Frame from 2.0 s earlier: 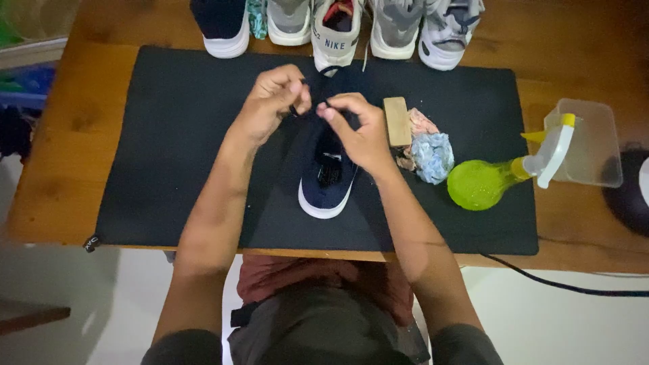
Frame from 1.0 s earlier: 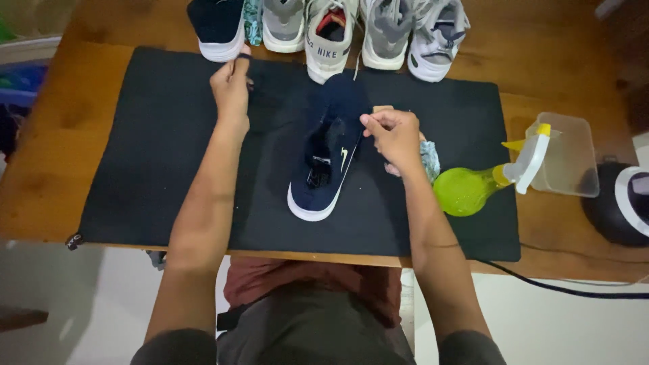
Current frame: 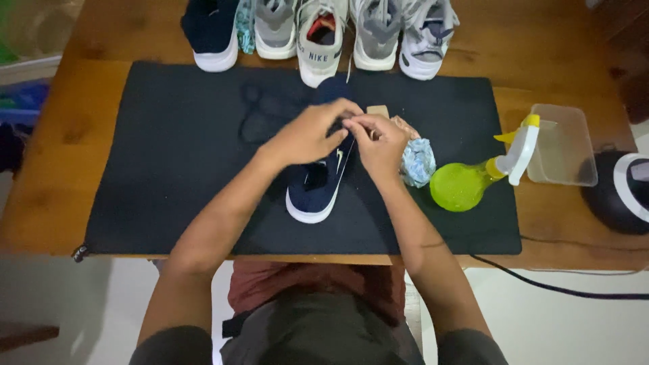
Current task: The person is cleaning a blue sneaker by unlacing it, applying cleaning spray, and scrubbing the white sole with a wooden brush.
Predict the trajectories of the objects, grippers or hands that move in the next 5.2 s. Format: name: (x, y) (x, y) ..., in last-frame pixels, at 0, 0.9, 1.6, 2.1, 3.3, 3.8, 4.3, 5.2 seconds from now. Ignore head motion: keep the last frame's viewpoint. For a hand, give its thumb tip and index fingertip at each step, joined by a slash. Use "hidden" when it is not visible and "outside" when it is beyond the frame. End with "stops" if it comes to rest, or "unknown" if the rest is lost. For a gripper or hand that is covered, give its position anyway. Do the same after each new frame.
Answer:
navy sneaker with white sole: (319, 167) (326, 156) (330, 156) (329, 156) (325, 151) stops
dark navy shoelace: (260, 109) (258, 108) (262, 110) (263, 112) (266, 111) (371, 140) (372, 129) (369, 130)
left hand: (345, 134)/(362, 113) (334, 100)/(335, 93) (341, 120)/(347, 115) (337, 124)/(339, 118) (321, 92)/(332, 109) (286, 78)/(330, 96) (272, 84)/(322, 85) (272, 86)/(321, 88)
right hand: (345, 118)/(351, 116) (364, 151)/(351, 128) (367, 153)/(350, 131) (363, 152)/(349, 131) (350, 125)/(346, 126) (392, 110)/(386, 108) (376, 125)/(379, 101) (368, 122)/(363, 120)

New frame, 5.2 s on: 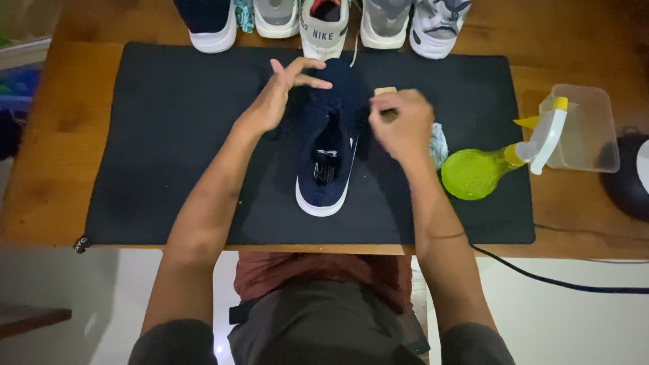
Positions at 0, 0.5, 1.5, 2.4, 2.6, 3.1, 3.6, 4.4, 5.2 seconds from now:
navy sneaker with white sole: (328, 139) (326, 139) (327, 140) (326, 137) (326, 138) (327, 136) (326, 136) (320, 133) (310, 131)
dark navy shoelace: (377, 114) (392, 110) (389, 106) (408, 118) (381, 94) (389, 102) (392, 103) (387, 103) (382, 108)
left hand: (273, 66)/(326, 67) (323, 110)/(323, 72) (313, 85)/(297, 95) (304, 114)/(311, 112) (306, 114)/(312, 112) (305, 114)/(309, 116) (298, 114)/(303, 118) (277, 115)/(289, 103) (267, 117)/(277, 104)
right hand: (377, 105)/(371, 102) (445, 103)/(440, 104) (415, 106)/(407, 105) (427, 104)/(424, 86) (402, 98)/(398, 67) (365, 143)/(360, 138) (362, 142)/(361, 132) (355, 147)/(351, 145) (348, 152)/(345, 155)

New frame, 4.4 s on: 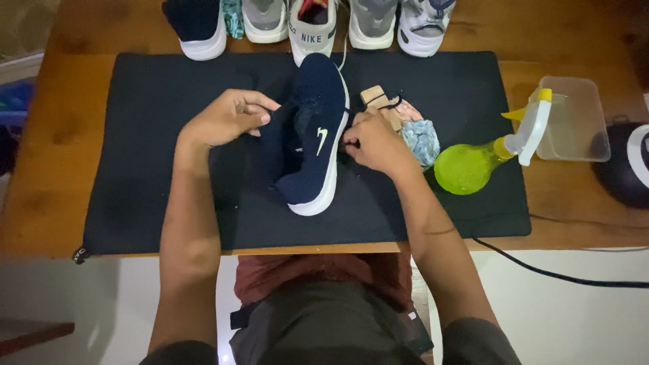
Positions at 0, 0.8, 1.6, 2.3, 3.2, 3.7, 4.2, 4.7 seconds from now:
navy sneaker with white sole: (312, 135) (303, 133) (300, 134) (318, 141) stops
dark navy shoelace: (377, 102) (372, 108) (355, 100) (316, 107) (321, 115) (325, 117) (274, 117) (286, 109)
left hand: (269, 120)/(280, 107) (259, 121)/(269, 109) (258, 122)/(267, 108) (293, 116)/(303, 110) (301, 118)/(311, 111) (306, 119)/(312, 110) (269, 88)/(272, 92) (274, 89)/(275, 97)
right hand: (348, 148)/(344, 146) (341, 153)/(338, 156) (342, 111)/(357, 110) (321, 116)/(325, 104) (322, 122)/(317, 108) (321, 118)/(319, 110) (318, 124)/(316, 114) (321, 125)/(316, 105)

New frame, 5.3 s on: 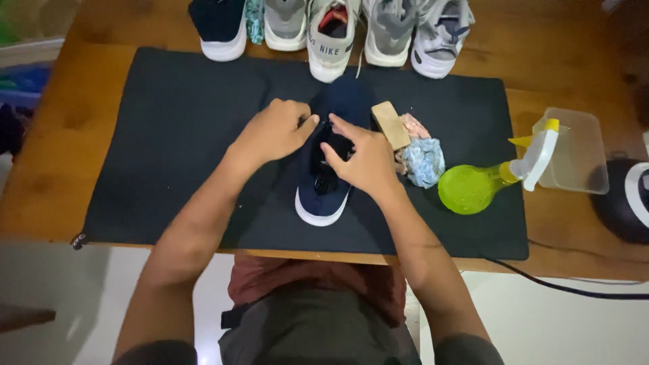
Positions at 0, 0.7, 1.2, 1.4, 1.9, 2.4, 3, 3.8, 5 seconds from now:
navy sneaker with white sole: (327, 152) (320, 149) (314, 151) (313, 154) (315, 153) (312, 152) (315, 153) stops
dark navy shoelace: (310, 122) (283, 132) (228, 133) (259, 135) (272, 132) (245, 151) (280, 125) (265, 122) (312, 106)
left hand: (314, 116)/(303, 134) (269, 129)/(257, 155) (173, 132)/(161, 151) (217, 134)/(205, 118) (263, 136)/(263, 142) (223, 168)/(216, 180) (295, 127)/(297, 128) (278, 141)/(281, 145) (320, 80)/(318, 79)
right hand: (326, 147)/(330, 116) (330, 151)/(333, 107) (332, 151)/(332, 93) (328, 154)/(312, 115) (336, 154)/(319, 125) (335, 154)/(318, 126) (336, 153)/(318, 129) (335, 155)/(319, 124) (323, 151)/(330, 114)

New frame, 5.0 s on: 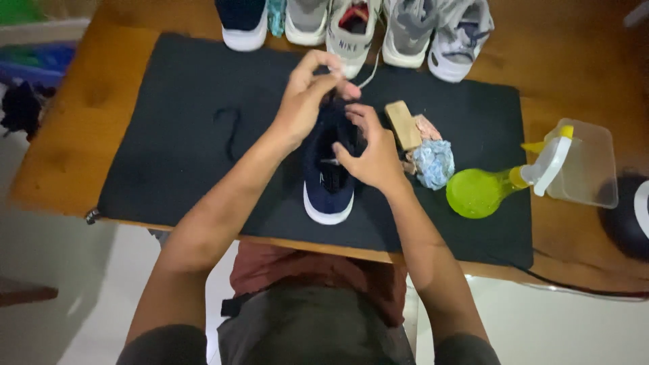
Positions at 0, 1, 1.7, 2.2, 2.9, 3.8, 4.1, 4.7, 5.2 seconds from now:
dark navy shoelace: (330, 99) (291, 127) (233, 128) (232, 131) (232, 137) (233, 136) (233, 137) (233, 137) (239, 138)
left hand: (341, 74)/(338, 73) (281, 117)/(281, 116) (340, 120)/(348, 119) (333, 130)/(337, 133) (326, 131)/(328, 129) (331, 127)/(329, 138) (338, 127)/(332, 140) (343, 129)/(345, 130) (337, 141)/(341, 108)
right hand: (337, 145)/(347, 109) (354, 124)/(350, 108) (352, 120)/(367, 108) (328, 151)/(343, 124) (357, 150)/(357, 138) (358, 148)/(356, 137) (358, 149)/(355, 137) (358, 142)/(357, 131) (408, 103)/(401, 105)

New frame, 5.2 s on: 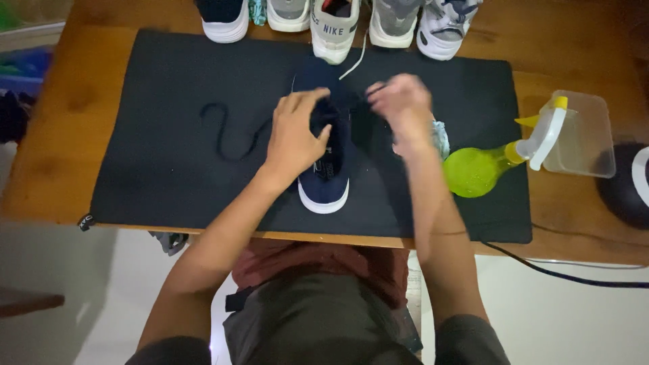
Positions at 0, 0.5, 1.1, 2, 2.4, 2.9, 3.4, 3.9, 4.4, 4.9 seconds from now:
navy sneaker with white sole: (327, 140) (320, 135) (319, 136) (319, 136) (340, 141) (343, 145) stops
dark navy shoelace: (228, 132) (223, 135) (219, 130) (219, 129) (224, 133) (228, 130) (229, 130) (230, 128) (292, 112) (231, 128)
left hand: (328, 128)/(329, 93) (316, 121)/(281, 88) (293, 124)/(293, 125) (314, 130)/(294, 118) (315, 117)/(321, 119) (317, 121)/(313, 99) (322, 120)/(312, 103) (328, 116)/(324, 100) (271, 105)/(246, 94) (321, 119)/(331, 110)
right hand: (399, 83)/(391, 86) (340, 121)/(336, 111) (367, 118)/(365, 106) (376, 96)/(372, 100) (367, 99)/(352, 93) (348, 114)/(349, 100) (345, 126)/(354, 99) (340, 122)/(348, 103) (340, 123)/(344, 112) (340, 126)/(343, 115)

